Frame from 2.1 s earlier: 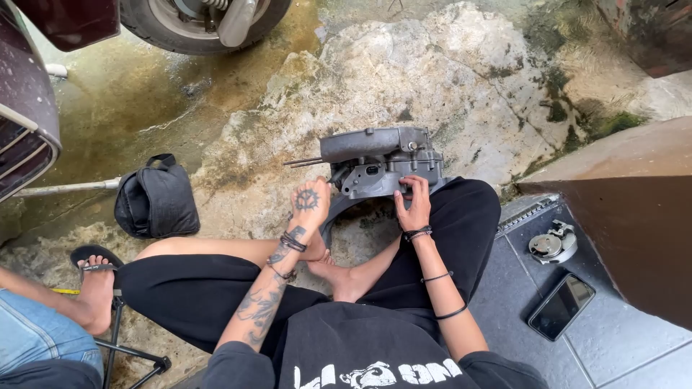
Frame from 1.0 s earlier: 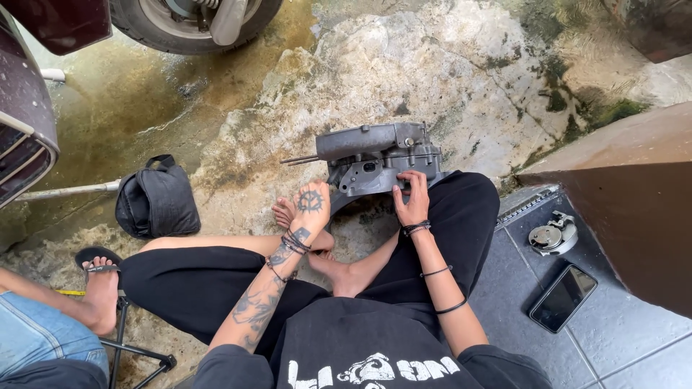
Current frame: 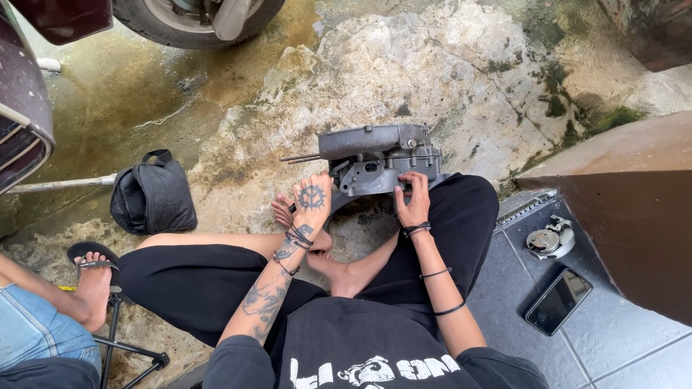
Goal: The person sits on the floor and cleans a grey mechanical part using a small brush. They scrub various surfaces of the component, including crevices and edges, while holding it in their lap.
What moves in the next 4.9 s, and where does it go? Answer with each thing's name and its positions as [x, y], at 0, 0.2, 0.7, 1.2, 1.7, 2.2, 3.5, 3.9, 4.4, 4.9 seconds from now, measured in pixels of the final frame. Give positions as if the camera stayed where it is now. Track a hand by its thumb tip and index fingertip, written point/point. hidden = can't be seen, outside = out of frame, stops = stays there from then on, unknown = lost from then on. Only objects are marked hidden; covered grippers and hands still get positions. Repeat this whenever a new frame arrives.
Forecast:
small black brush: [334, 173] [331, 168] [334, 171] [332, 167] [329, 179] [366, 194] [321, 198] [325, 201] [337, 193] [387, 225]
left hand: [329, 181]/[323, 181] [337, 176]/[336, 175] [340, 193]/[336, 172] [337, 185]/[331, 166] [331, 192]/[321, 188] [365, 211]/[363, 202] [354, 145]/[354, 120] [356, 145]/[355, 119] [356, 145]/[355, 124] [355, 136]/[349, 131]
right hand: [398, 184]/[401, 177] [398, 184]/[400, 177] [398, 185]/[401, 178] [398, 185]/[400, 178] [400, 185]/[400, 179] [361, 221]/[354, 209] [324, 190]/[316, 190] [328, 190]/[320, 193] [339, 191]/[331, 194] [387, 233]/[374, 233]

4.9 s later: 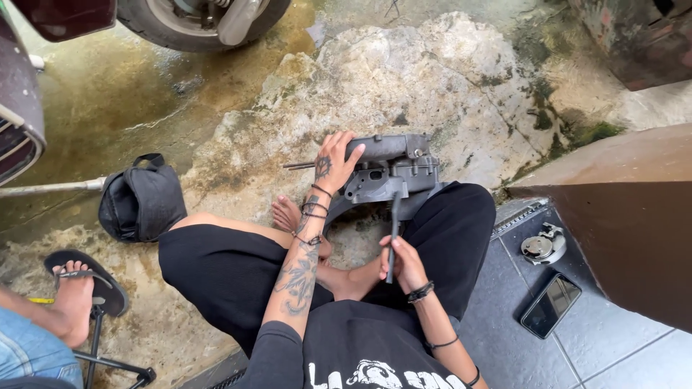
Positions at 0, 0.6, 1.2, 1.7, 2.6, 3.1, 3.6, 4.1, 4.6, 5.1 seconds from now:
small black brush: [394, 232] [402, 174] [427, 176] [409, 191] [419, 189] [421, 205] [418, 190] [419, 194] stops
left hand: [364, 145]/[357, 140] [352, 134]/[354, 143] [353, 132]/[357, 143] [354, 133]/[355, 141] [348, 136]/[353, 145] [355, 133]/[354, 139] [357, 143]/[361, 135] stops
right hand: [394, 240]/[381, 240] [413, 176]/[415, 179] [430, 175]/[433, 174] [415, 200]/[411, 183] [420, 196]/[421, 183] [423, 209]/[422, 194] [423, 200]/[419, 186] [425, 205]/[422, 193] stops

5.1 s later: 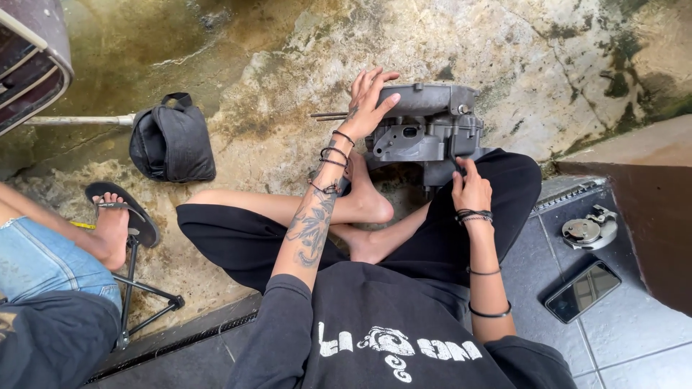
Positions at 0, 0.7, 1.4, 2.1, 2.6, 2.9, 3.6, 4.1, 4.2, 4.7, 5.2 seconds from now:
small black brush: [455, 160] [444, 186] [442, 161] [454, 161] [462, 151] [452, 160] [411, 165] [440, 172] [440, 165] [474, 124] [462, 96]
left hand: [397, 96]/[399, 78] [396, 96]/[398, 80] [395, 94]/[393, 78] [396, 94]/[394, 78] [397, 94]/[393, 77] [395, 95]/[386, 71] [391, 93]/[385, 76] [380, 78]/[366, 76] [391, 76]/[366, 80] [422, 66]/[415, 78] [418, 73]/[425, 76]
right hand: [457, 173]/[457, 162] [445, 189]/[442, 181] [446, 170]/[448, 167] [443, 152]/[454, 166] [451, 147]/[458, 151] [437, 157]/[448, 157] [408, 176]/[420, 152] [440, 180]/[450, 157] [441, 174]/[451, 149] [480, 134]/[490, 108] [460, 103]/[468, 73]

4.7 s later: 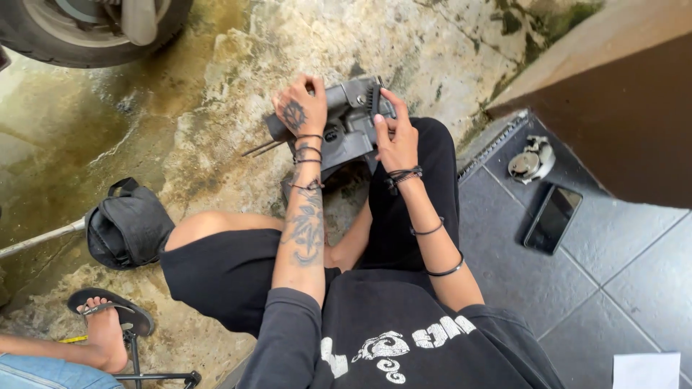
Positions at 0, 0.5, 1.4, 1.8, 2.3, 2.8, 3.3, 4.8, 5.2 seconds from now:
grey metal engine casing: [337, 125] [334, 124] [337, 127] [338, 128] [340, 128] [346, 124] [353, 127] [348, 127] [348, 124]
small black brush: [375, 111] [359, 89] [366, 111] [364, 101] [362, 99] [412, 148] [415, 156] [392, 110] [394, 109]
left hand: [315, 77]/[316, 89] [313, 84]/[321, 85] [316, 82]/[322, 93] [317, 83]/[322, 91] [317, 82]/[320, 91] [320, 80]/[320, 93] [368, 103]/[364, 95] [379, 93]/[373, 80] [380, 89]/[373, 81]
right hand: [383, 118]/[382, 92] [360, 96]/[355, 68] [367, 121]/[362, 94] [367, 108]/[359, 81] [360, 108]/[354, 80] [417, 151]/[403, 138] [412, 139]/[396, 126] [395, 120]/[399, 98] [398, 122]/[400, 102]

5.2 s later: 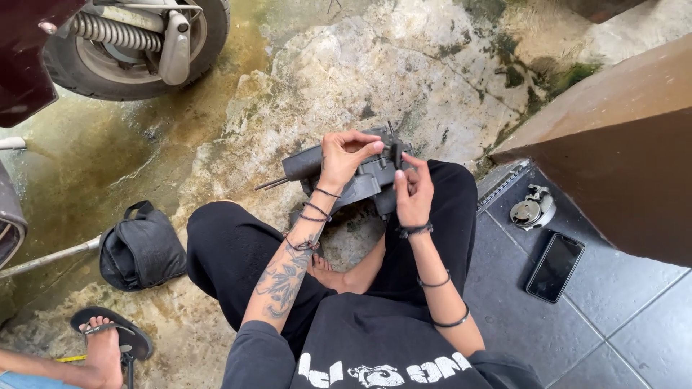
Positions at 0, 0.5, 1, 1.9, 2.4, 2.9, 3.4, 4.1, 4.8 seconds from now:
small black brush: [398, 160] [396, 159] [396, 150] [423, 130] [412, 137] [408, 134] [398, 158] [401, 161] [406, 134]
left hand: [386, 143]/[380, 135] [357, 126]/[352, 117] [355, 134]/[352, 126] stops
right hand: [402, 171]/[404, 154] [401, 163]/[399, 156] [396, 155]/[397, 151] [416, 142]/[410, 137] [413, 133]/[413, 131] [412, 138]/[406, 128] [400, 161]/[393, 155] [405, 161]/[400, 156] [410, 142]/[406, 135]

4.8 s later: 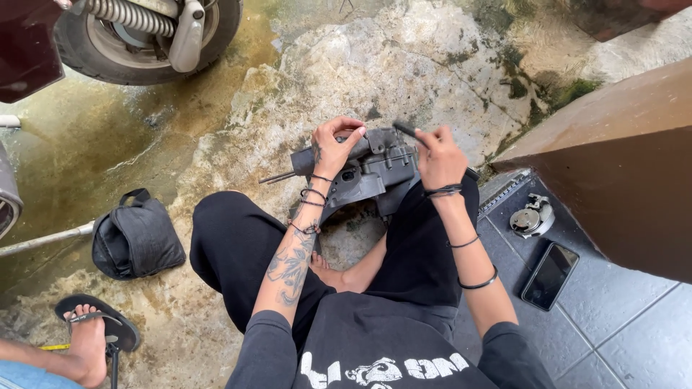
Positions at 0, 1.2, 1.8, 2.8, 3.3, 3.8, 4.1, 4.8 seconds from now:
small black brush: [415, 134] [405, 155] [403, 148] [396, 157] [419, 134] [432, 160] stops
left hand: [365, 129]/[363, 123] [365, 129]/[363, 123] [365, 131]/[363, 124] [365, 130]/[363, 124] [365, 128]/[363, 124] [384, 146]/[392, 138] [390, 142]/[384, 149] [388, 129]/[386, 124]
right hand: [419, 142]/[415, 135] [404, 160]/[404, 156] [405, 156]/[404, 150] [401, 159]/[399, 156] [419, 137]/[421, 134] [435, 165]/[434, 159] [434, 171]/[433, 164] [434, 171]/[433, 166]

